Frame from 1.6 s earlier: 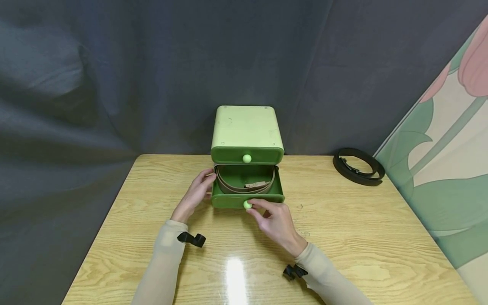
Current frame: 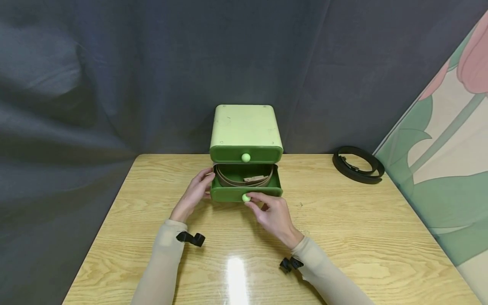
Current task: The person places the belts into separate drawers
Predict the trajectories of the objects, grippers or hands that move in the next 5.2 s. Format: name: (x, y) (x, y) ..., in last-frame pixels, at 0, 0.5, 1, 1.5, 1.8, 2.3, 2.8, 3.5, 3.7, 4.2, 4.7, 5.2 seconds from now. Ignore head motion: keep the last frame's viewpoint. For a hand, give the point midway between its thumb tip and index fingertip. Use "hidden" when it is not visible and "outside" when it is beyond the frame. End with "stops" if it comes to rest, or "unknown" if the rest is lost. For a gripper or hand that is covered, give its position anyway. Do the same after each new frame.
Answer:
green drawer with round knob: (246, 188) (247, 187) (247, 186) (247, 186) (247, 185) (247, 184) (246, 182) (246, 181) stops
right hand: (251, 201) (252, 199) (252, 197) (252, 196) (251, 195) (251, 193) (251, 191) (250, 188) (251, 188) (251, 187) stops

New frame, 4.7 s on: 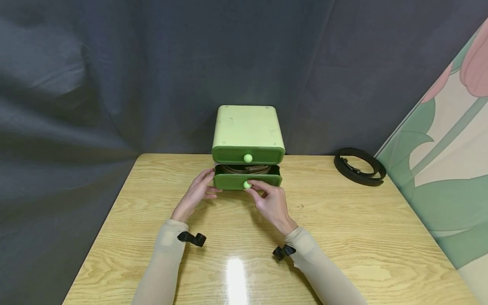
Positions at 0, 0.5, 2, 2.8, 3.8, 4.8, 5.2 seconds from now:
right hand: (252, 186) (252, 184) (252, 178) (252, 176) (251, 185) stops

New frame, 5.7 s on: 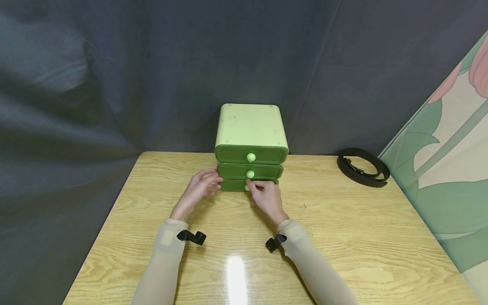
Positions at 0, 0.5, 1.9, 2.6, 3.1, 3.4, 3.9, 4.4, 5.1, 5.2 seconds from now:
green drawer with round knob: (249, 185) (248, 184) (249, 186) (249, 187) (248, 189) (248, 189) (248, 191) (248, 192) stops
left hand: (222, 171) (223, 172) (223, 172) (222, 172) (224, 175) (224, 176) (224, 178) (224, 180) stops
right hand: (252, 186) (252, 185) (250, 188) (250, 193) (250, 194) (250, 195) (250, 197) (250, 200) (250, 205) (250, 206)

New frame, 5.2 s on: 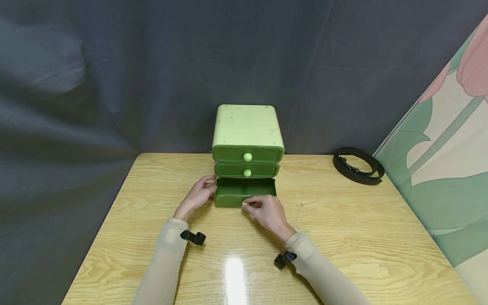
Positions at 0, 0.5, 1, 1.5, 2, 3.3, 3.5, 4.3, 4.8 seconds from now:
right hand: (247, 205) (247, 209) (248, 213) (248, 219) (248, 221) (253, 220) (255, 219) (264, 211) (271, 207)

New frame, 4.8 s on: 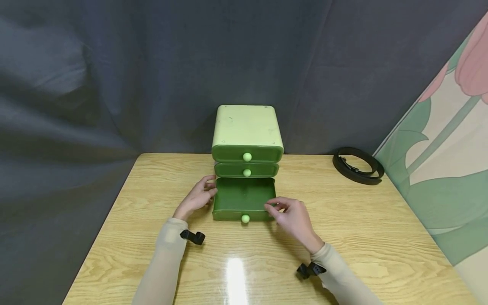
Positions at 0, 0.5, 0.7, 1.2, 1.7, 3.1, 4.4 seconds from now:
right hand: (270, 206) (279, 202) (283, 201) (291, 198) (299, 196) (323, 185) (337, 177)

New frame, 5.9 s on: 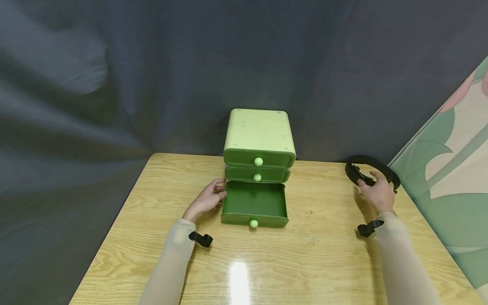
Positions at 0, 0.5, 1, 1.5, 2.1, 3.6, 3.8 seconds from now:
coiled black belt: (372, 174) (371, 175) (369, 177) (367, 179) (365, 182) (352, 185) (349, 184)
right hand: (372, 175) (368, 178) (364, 182) (362, 184) (360, 187) (353, 190) (351, 191)

